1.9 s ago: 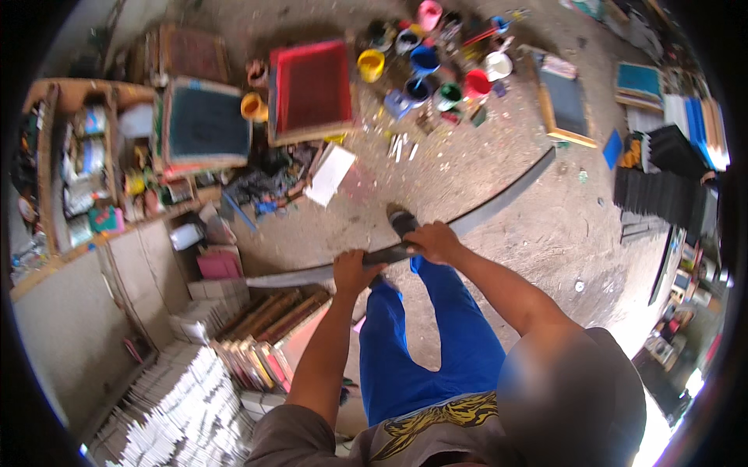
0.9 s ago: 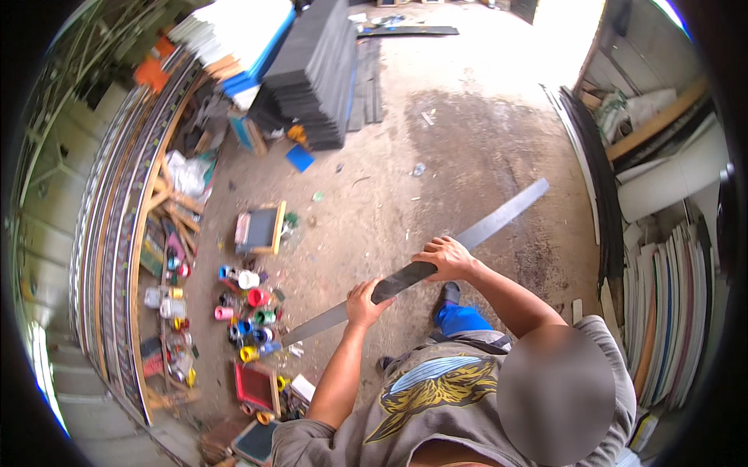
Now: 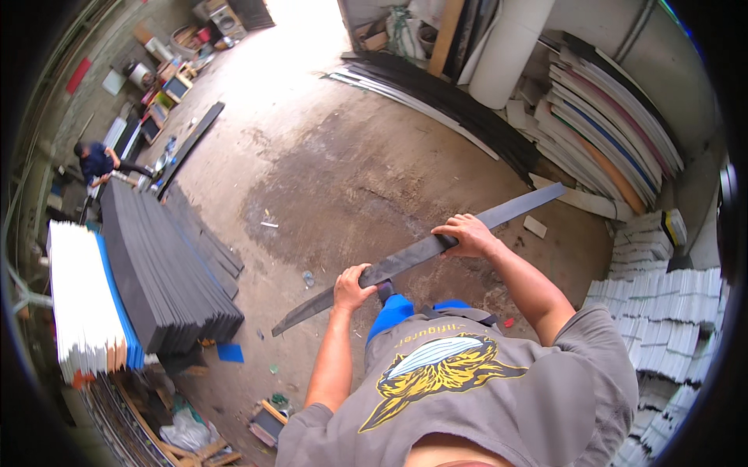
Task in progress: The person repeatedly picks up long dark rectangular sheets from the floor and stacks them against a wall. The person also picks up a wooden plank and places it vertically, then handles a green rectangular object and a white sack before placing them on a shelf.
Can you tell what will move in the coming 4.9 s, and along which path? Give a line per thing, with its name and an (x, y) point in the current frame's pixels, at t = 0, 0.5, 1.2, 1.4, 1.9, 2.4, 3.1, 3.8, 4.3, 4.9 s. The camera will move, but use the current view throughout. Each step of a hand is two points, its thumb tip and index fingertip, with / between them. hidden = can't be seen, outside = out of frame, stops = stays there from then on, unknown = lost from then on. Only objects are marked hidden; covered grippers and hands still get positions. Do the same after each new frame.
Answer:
narrow dark foam strip: (409, 257) (421, 162) (409, 83) (409, 68) (421, 59) (426, 86) (419, 91) stops
wooden plank: (446, 36) (446, 36) (446, 36) (446, 36) (446, 36) (446, 36) (446, 36) (433, 50) (441, 52) (428, 45)
left hand: (377, 287)/(369, 265) (375, 177)/(377, 156) (363, 97)/(363, 83) (369, 77)/(370, 65) (390, 58)/(395, 49) (406, 81)/(409, 74) (413, 95)/(408, 105) (420, 98)/(412, 89) (419, 101)/(411, 92) (405, 97)/(403, 108)
right hand: (447, 256)/(436, 232) (465, 179)/(462, 155) (454, 93)/(453, 78) (453, 83)/(454, 69) (457, 81)/(461, 71) (451, 104)/(458, 100) (438, 94)/(449, 93) (441, 62)/(449, 64) (450, 64)/(458, 68) (430, 90)/(438, 90)

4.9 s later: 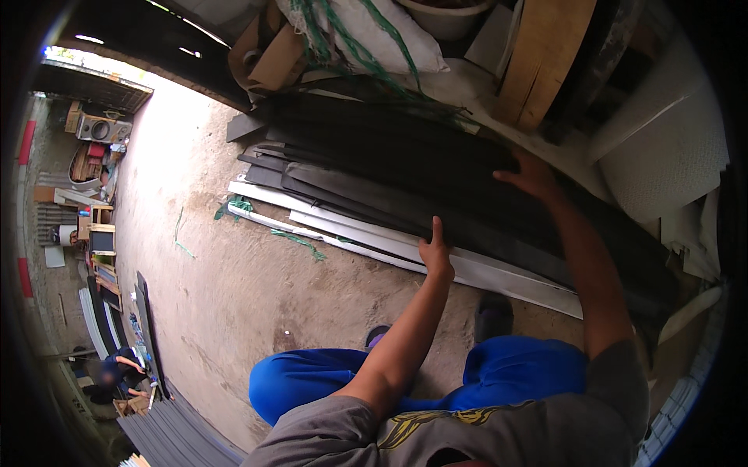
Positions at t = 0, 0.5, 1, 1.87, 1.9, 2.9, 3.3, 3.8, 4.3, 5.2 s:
wide dark foam sheets: (453, 175) (454, 179) (468, 178) (462, 176) (461, 176) (458, 192) (457, 197) (457, 232) (501, 214) hidden
left hand: (433, 218)/(431, 228) (430, 223)/(407, 237) (486, 197)/(460, 165) (483, 239)/(475, 195) (482, 240)/(472, 198) (403, 204)/(409, 208) (388, 213)/(403, 210) (361, 222)/(395, 195) (338, 191)/(371, 173) unknown
right hand: (498, 174)/(511, 154) (500, 158)/(508, 154) (495, 181)/(498, 157) (516, 140)/(514, 119) (514, 139)/(514, 118) (480, 184)/(500, 153) (478, 206)/(497, 175) (510, 274)/(509, 237) (606, 276)/(622, 241) unknown

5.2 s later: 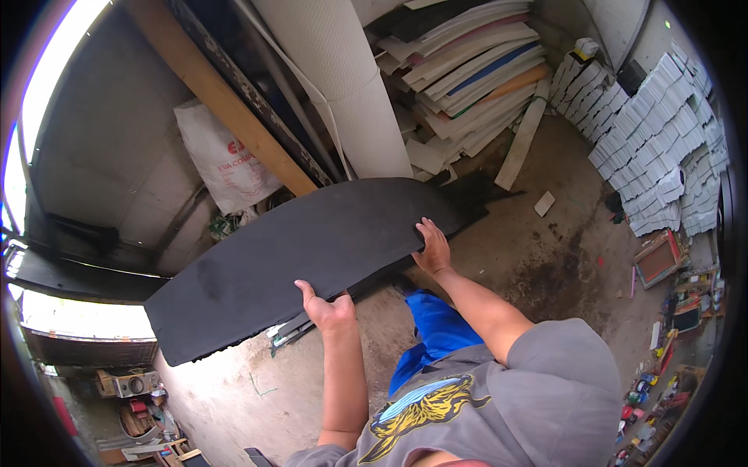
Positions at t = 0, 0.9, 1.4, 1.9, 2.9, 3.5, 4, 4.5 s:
wide dark foam sheets: (318, 245) (457, 146) (500, 83) (515, 20) outside outside outside (462, 7)
left hand: (293, 279)/(305, 268) (372, 223)/(360, 206) (344, 190)/(339, 179) (416, 81)/(396, 83) (483, 32)/(470, 32) (464, 0)/(452, 3) outside/(411, 2) (415, 22)/(410, 31)
right hand: (410, 250)/(417, 221) (533, 174)/(538, 149) (563, 107)/(558, 86) (568, 36)/(561, 21) outside outside outside (498, 6)/outside

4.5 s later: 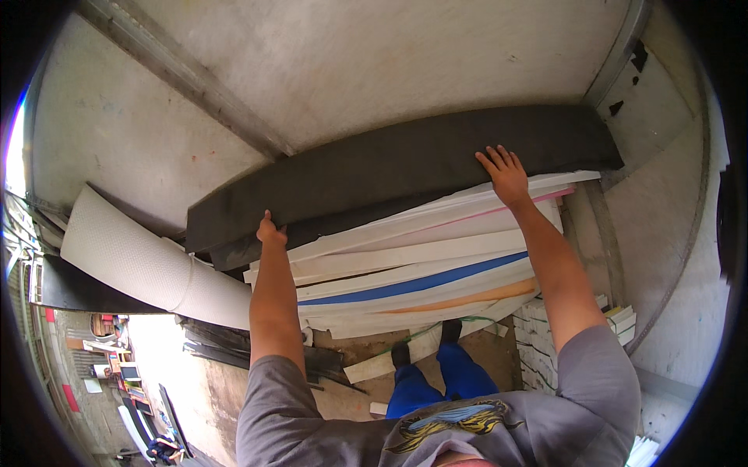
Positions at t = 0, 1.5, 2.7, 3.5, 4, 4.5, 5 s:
wide dark foam sheets: (386, 172) (449, 160) (427, 165) hidden hidden hidden (365, 181)
long off-white foam strip: (429, 340) (429, 340) (429, 340) (429, 340) (429, 340) (437, 352) (416, 372)
green twine: hidden hidden hidden (448, 319) (448, 319) (464, 316) (472, 324)
left hand: (266, 207)/(267, 213) (337, 217)/(310, 190) (370, 210)/(343, 185) (368, 412)/(370, 411) (398, 380)/(404, 382) (403, 367)/(411, 364) (397, 385)/(394, 383)
right hand: (496, 172)/(479, 151) (540, 158)/(558, 172) (536, 182)/(546, 173) (421, 384)/(425, 374) (455, 344)/(462, 343) (478, 341)/(474, 341) (480, 346)/(478, 349)

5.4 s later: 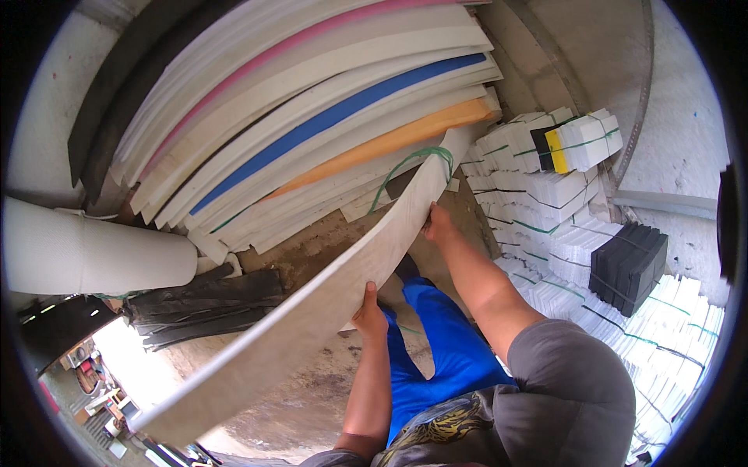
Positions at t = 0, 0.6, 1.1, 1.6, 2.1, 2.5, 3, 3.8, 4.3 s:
long off-white foam strip: (351, 274) (307, 261) (174, 209) hidden outside outside outside (47, 250) (47, 250)
green twine: (425, 154) (440, 161) (465, 125) hidden outside outside outside (601, 94) (549, 44)
left hand: (365, 282)/(346, 275) (290, 302)/(267, 291) (113, 295)/(120, 273) (54, 175)/(68, 156) (147, 30)/(157, 33) (175, 33)/(180, 45) outside outside outside
right hand: (432, 200)/(422, 203) (416, 196)/(405, 197) (372, 119)/(372, 117) outside outside outside outside (631, 104)/(631, 103) outside

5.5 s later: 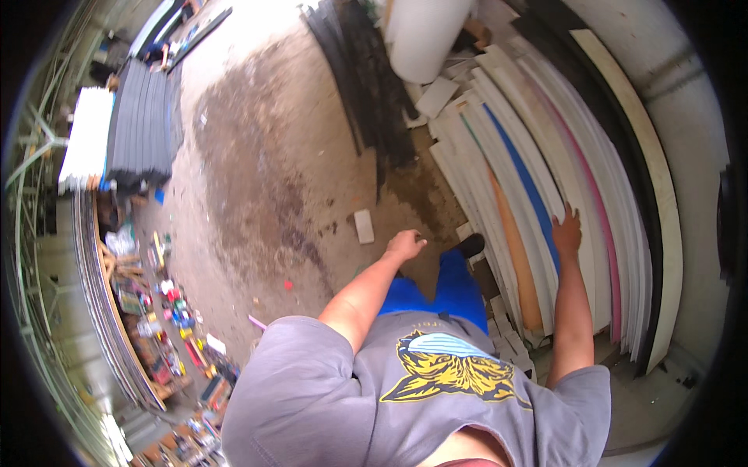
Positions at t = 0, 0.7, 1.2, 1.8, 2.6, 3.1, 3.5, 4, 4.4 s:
left hand: (426, 242)/(418, 233) (324, 283)/(321, 281) (291, 267)/(291, 268) (247, 225)/(249, 228) (235, 125)/(237, 127) (247, 71)/(250, 73) (265, 26)/(269, 28) (283, 1)/(286, 5) outside
right hand: (555, 218)/(569, 201) (401, 211)/(405, 195) (350, 189)/(352, 175) (269, 167)/(270, 156) (279, 92)/(286, 84) (285, 43)/(294, 36) (301, 21)/(311, 15) outside outside

